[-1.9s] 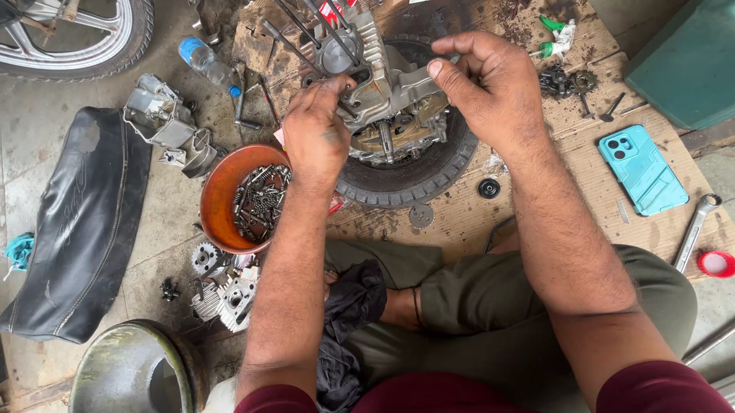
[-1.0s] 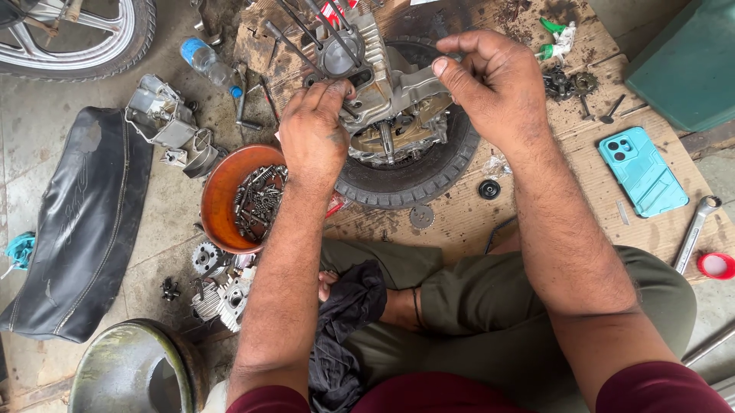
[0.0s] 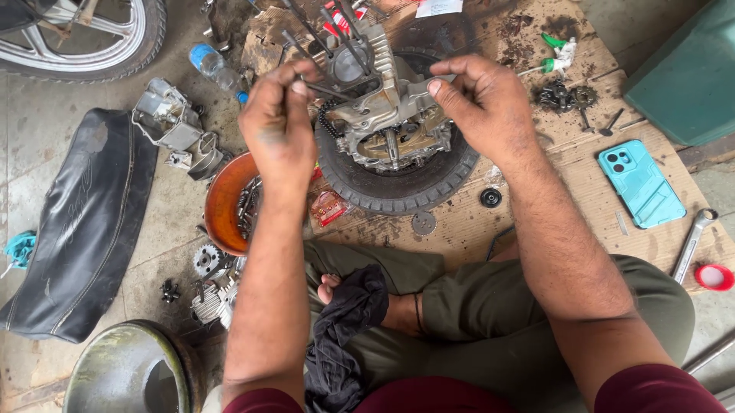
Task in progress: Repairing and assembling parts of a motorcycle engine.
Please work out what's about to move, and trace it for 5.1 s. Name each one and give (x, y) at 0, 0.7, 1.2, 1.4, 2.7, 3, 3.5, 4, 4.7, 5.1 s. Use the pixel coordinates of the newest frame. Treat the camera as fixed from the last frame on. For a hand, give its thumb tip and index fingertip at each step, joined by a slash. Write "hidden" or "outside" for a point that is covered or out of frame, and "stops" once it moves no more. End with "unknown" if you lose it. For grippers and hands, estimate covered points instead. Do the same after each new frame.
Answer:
black Allen key: (325, 91) (375, 117) (375, 114) (375, 115) (370, 118) (374, 125) (361, 119) (351, 125) (352, 135) (361, 120)
engine crankcase with long studs: (385, 108) (371, 105) (374, 104) (374, 104) (365, 111) (364, 110) (356, 105) (357, 110) stops
left hand: (302, 83)/(309, 71) (329, 147)/(332, 128) (352, 125)/(350, 118) (354, 124)/(349, 119) (354, 49)/(331, 42) (363, 48)/(340, 31) (357, 49)/(331, 50) (360, 53)/(328, 63) (351, 55)/(330, 50) (351, 59)/(330, 57)
right hand: (433, 87)/(435, 74) (396, 124)/(398, 115) (393, 119)/(395, 111) (393, 121)/(394, 113) (382, 125)/(386, 122) (385, 139)/(392, 137) (364, 146)/(373, 135) (339, 142)/(351, 140) (356, 145)/(349, 153) (365, 121)/(372, 137)

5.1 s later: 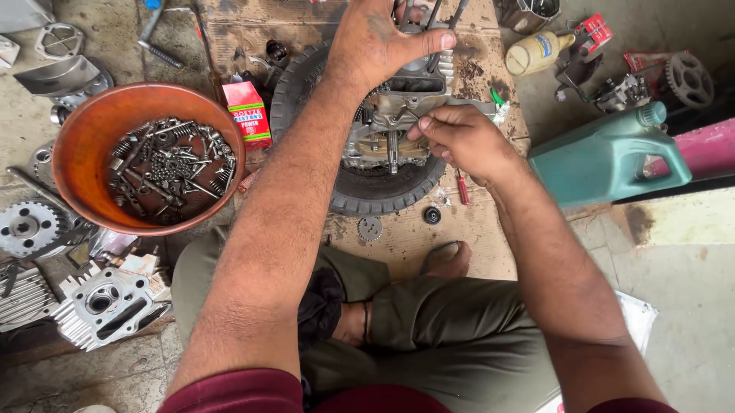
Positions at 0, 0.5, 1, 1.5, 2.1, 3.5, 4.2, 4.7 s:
black Allen key: (413, 116) (410, 107) (412, 109) (405, 117) (398, 118) (403, 124) (404, 113) (402, 120)
left hand: (450, 49)/(406, 22) (451, 44)/(403, 31) (453, 46)/(397, 35) (450, 48)/(392, 35) (450, 53)/(389, 40) (441, 52)/(391, 28) (445, 49)/(392, 37) (447, 53)/(386, 33)
right hand: (421, 121)/(413, 139) (421, 114)/(415, 122) (418, 120)/(419, 124) (409, 126)/(404, 144) (400, 122)/(420, 141) (410, 127)/(402, 143) (409, 115)/(407, 130) (408, 123)/(399, 147)

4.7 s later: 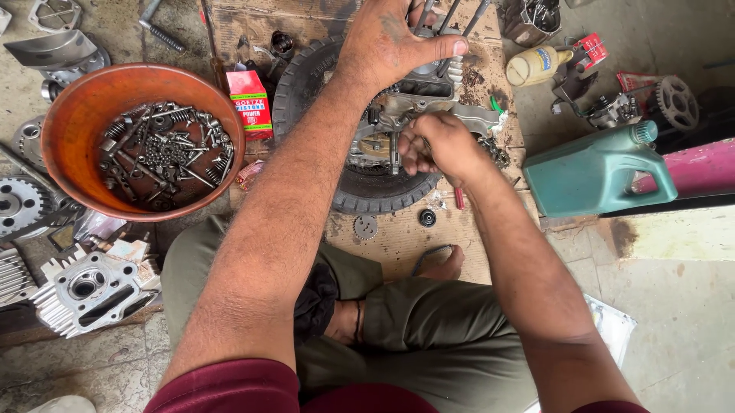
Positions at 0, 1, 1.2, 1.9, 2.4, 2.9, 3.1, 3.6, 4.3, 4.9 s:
black Allen key: (411, 119) (396, 117) (400, 126) (409, 113) (404, 116) (407, 125) (406, 126) (399, 127) (403, 123) (412, 120)
left hand: (462, 56)/(404, 32) (450, 49)/(420, 13) (456, 58)/(407, 30) (455, 54)/(397, 35) (453, 55)/(397, 35) (454, 56)/(397, 38) (456, 58)/(398, 38) (458, 61)/(399, 42) (458, 63)/(416, 29) (454, 60)/(403, 34)
right hand: (417, 123)/(406, 146) (395, 121)/(375, 117) (400, 134)/(384, 131) (415, 115)/(415, 129) (406, 121)/(400, 136) (394, 158)/(411, 150) (394, 155)/(411, 150) (376, 143)/(392, 150) (403, 135)/(388, 132) (418, 125)/(409, 140)

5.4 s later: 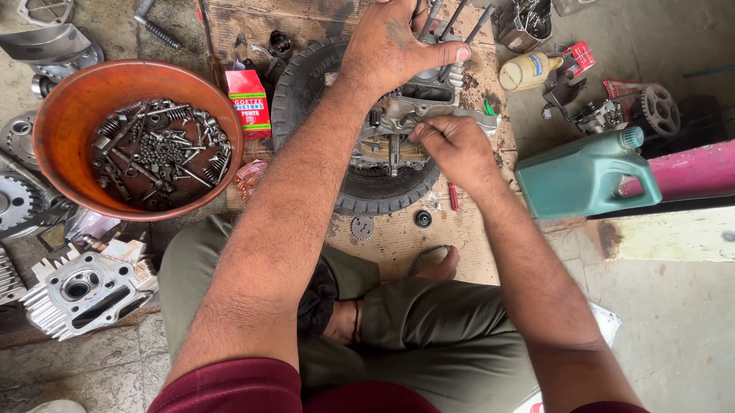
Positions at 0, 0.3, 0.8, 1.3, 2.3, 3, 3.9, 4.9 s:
black Allen key: (418, 122) (417, 121) (413, 131) (410, 129) (398, 134) (451, 148) hidden (559, 410)
engine crankcase with long studs: (412, 108) (410, 108) (408, 116) (410, 117) (411, 117) (405, 119) (413, 134) (413, 134)
left hand: (465, 62)/(415, 36) (461, 62)/(409, 35) (463, 72)/(412, 43) (466, 69)/(410, 52) (467, 69)/(422, 44) (454, 63)/(427, 45) (346, 222)/(315, 184) (342, 196)/(330, 185)
right hand: (420, 130)/(414, 137) (419, 133)/(410, 152) (400, 166)/(428, 150) (399, 165)/(424, 146) (394, 152)/(420, 152) (459, 156)/(441, 171) (418, 228)/(421, 232) (541, 400)/(556, 404)

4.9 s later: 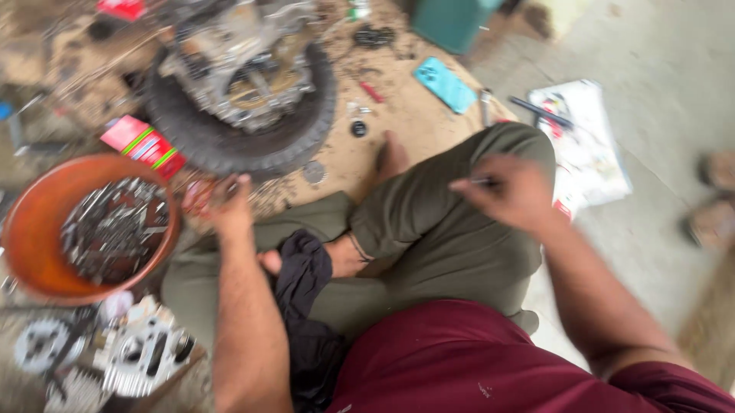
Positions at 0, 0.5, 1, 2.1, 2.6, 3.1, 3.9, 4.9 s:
black Allen key: (482, 181) hidden hidden hidden hidden hidden hidden (395, 176)
silver finned cylinder head: (140, 350) (140, 350) (140, 350) (95, 404) hidden hidden (363, 227) (346, 226)
left hand: (246, 179)/(236, 179) (260, 163)/(249, 161) (272, 186)/(251, 177) (142, 402)/(52, 374) unknown

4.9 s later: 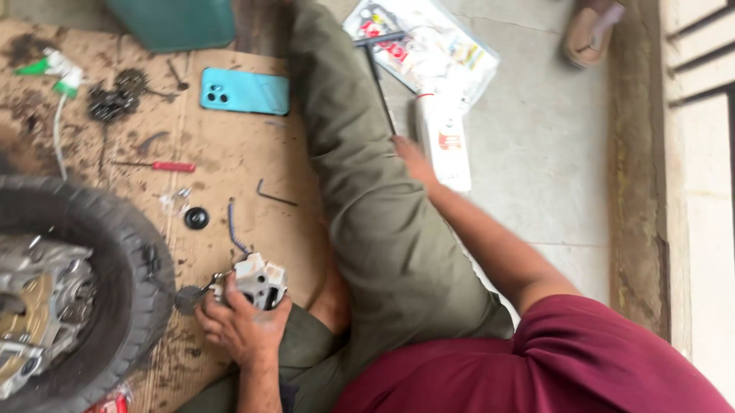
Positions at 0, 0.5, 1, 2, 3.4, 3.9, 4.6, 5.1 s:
silver finned cylinder head: (255, 287) (252, 283) (233, 280) (195, 291) (183, 296) stops
combination pliers: hidden hidden hidden (392, 128) (239, 238) (228, 228) (225, 236) (223, 237)
left hand: (285, 296)/(232, 273) (280, 292)/(218, 275) (272, 277)/(195, 272) (225, 287)/(150, 289) (242, 308)/(141, 302) (244, 305)/(144, 302) (243, 309)/(146, 298) (240, 311)/(143, 299)
right hand: (396, 161)/(389, 139) (390, 161)/(391, 137) (403, 162)/(415, 132) (391, 100)/(360, 71) (285, 233)/(252, 235) (274, 215)/(201, 222) (247, 220)/(209, 218) (258, 222)/(196, 223)

